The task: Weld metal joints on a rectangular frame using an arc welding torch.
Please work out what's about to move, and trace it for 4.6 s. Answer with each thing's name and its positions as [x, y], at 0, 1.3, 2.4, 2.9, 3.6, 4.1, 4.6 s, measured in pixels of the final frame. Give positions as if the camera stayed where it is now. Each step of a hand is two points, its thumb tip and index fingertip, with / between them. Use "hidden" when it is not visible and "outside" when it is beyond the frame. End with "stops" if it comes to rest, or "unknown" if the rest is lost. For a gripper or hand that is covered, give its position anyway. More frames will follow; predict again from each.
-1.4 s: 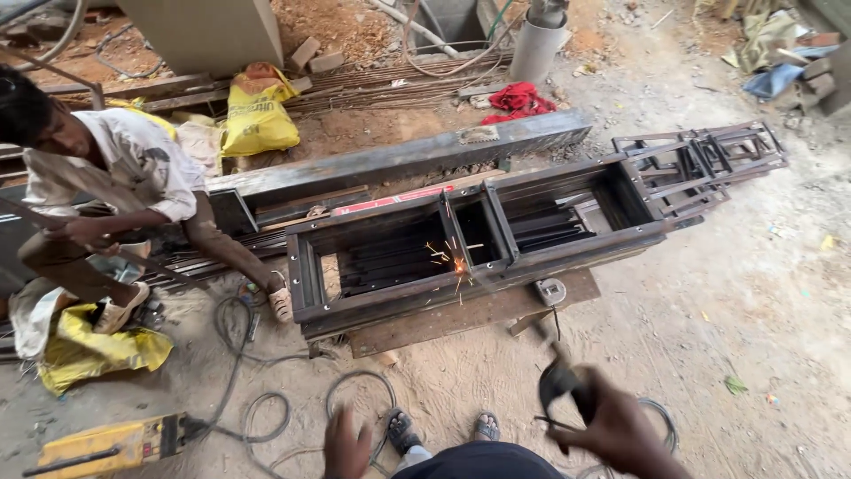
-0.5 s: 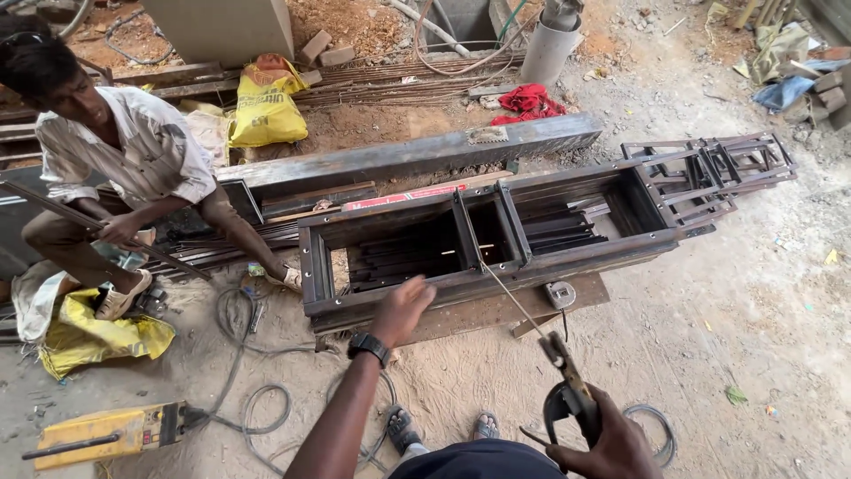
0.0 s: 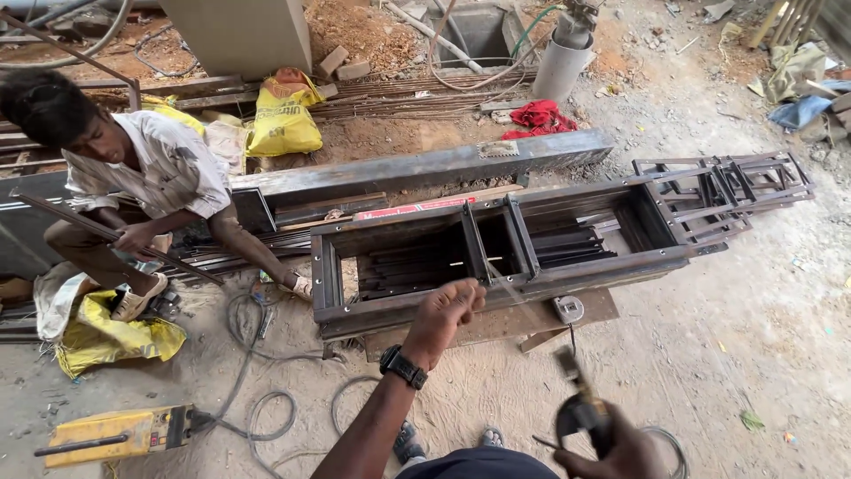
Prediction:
welding electrode holder with rod: [581, 392] [564, 390] [563, 390] [562, 389] [567, 390] [559, 390] [557, 390]
left hand: [470, 291]/[480, 284] [482, 244]/[517, 266] [493, 333]/[521, 317] [492, 327]/[519, 308] [504, 358]/[539, 351] [489, 340]/[521, 326] [486, 330]/[516, 311]
right hand: [565, 443]/[590, 404] [543, 449]/[574, 421] [541, 446]/[569, 412] [536, 446]/[568, 412] stops

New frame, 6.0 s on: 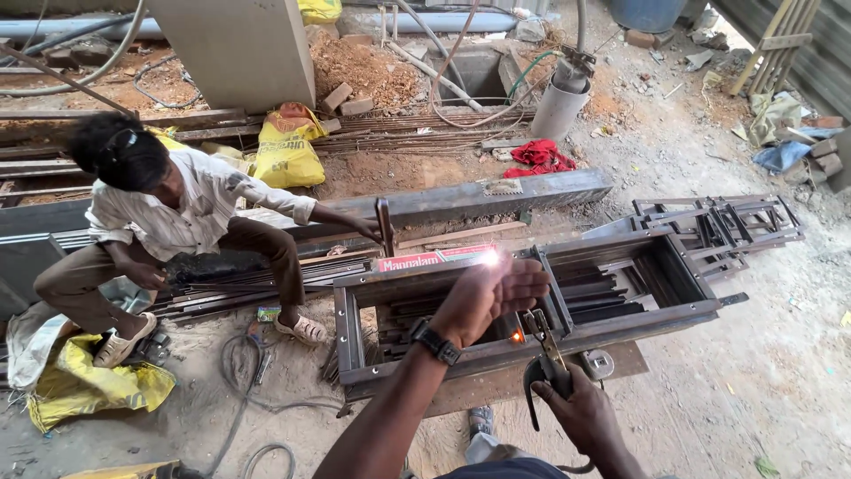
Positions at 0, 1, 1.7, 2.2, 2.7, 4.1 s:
welding electrode holder with rod: [551, 353] [548, 353] [551, 354] [555, 350] [553, 347] [561, 385]
left hand: [498, 249]/[534, 264] [502, 284]/[530, 288] [503, 302]/[532, 297] [419, 269]/[432, 256] [437, 270]/[455, 261] [466, 278]/[493, 280]
right hand: [535, 386]/[556, 377] [534, 387]/[556, 376] [535, 385]/[554, 376] [539, 383]/[558, 382] [537, 381]/[555, 377] [549, 418]/[567, 397]

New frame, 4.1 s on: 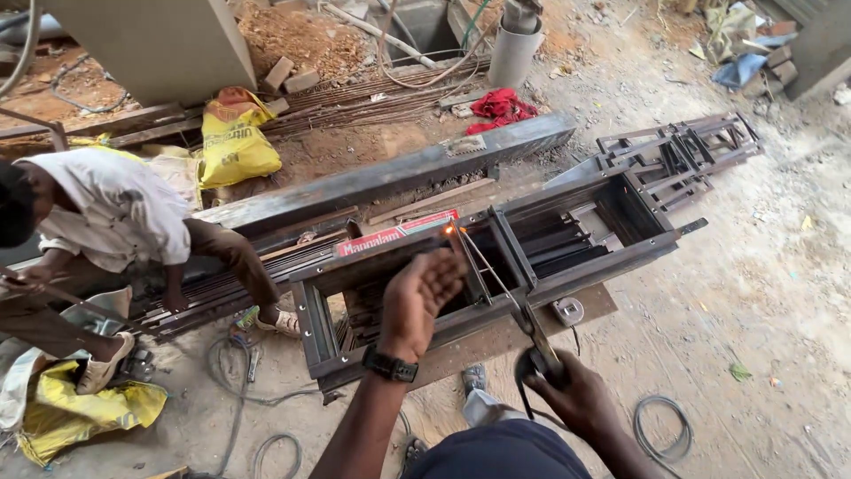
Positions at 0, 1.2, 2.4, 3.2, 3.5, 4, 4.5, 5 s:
welding electrode holder with rod: [541, 347] [578, 427] [578, 418] [585, 426] [582, 425] [584, 421] [582, 424] [575, 424]
left hand: [423, 259]/[453, 256] [536, 270]/[575, 298] [547, 313]/[578, 328] [548, 314]/[578, 325] [548, 315]/[577, 326] [548, 312]/[577, 321] [457, 265]/[475, 257] [508, 273]/[535, 277]
right hand: [532, 382]/[549, 358] [570, 464]/[597, 445] [574, 458]/[598, 445] [576, 462]/[600, 448] [574, 461]/[597, 447] [574, 459]/[595, 447] [576, 464]/[595, 440] [568, 460]/[590, 441]

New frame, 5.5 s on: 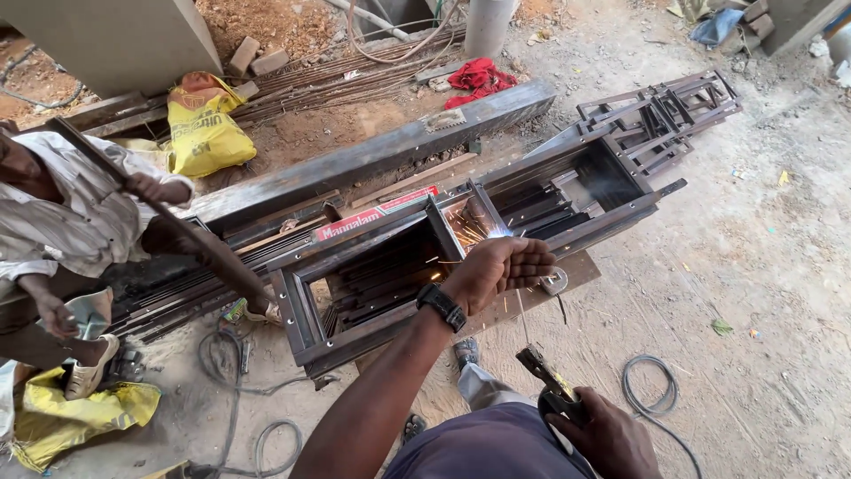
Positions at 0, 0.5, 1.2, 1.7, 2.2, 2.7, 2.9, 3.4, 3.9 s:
welding electrode holder with rod: [553, 385] [551, 379] [525, 405] [506, 403] [500, 399] [501, 400] [499, 400] [501, 384] [504, 393]
left hand: [518, 236]/[546, 251] [506, 241]/[533, 254] [428, 251]/[455, 252] [443, 267]/[481, 273] [461, 270]/[496, 280] [462, 269]/[496, 280] [468, 280]/[500, 292] [476, 305]/[499, 312] [470, 309]/[498, 318]
right hand: [550, 419]/[573, 396] [548, 418]/[572, 397] [524, 446]/[547, 424] [498, 442]/[526, 424] [491, 434]/[521, 422] [492, 435]/[521, 423] [492, 435]/[522, 425] [498, 426]/[526, 400] [498, 430]/[529, 411]

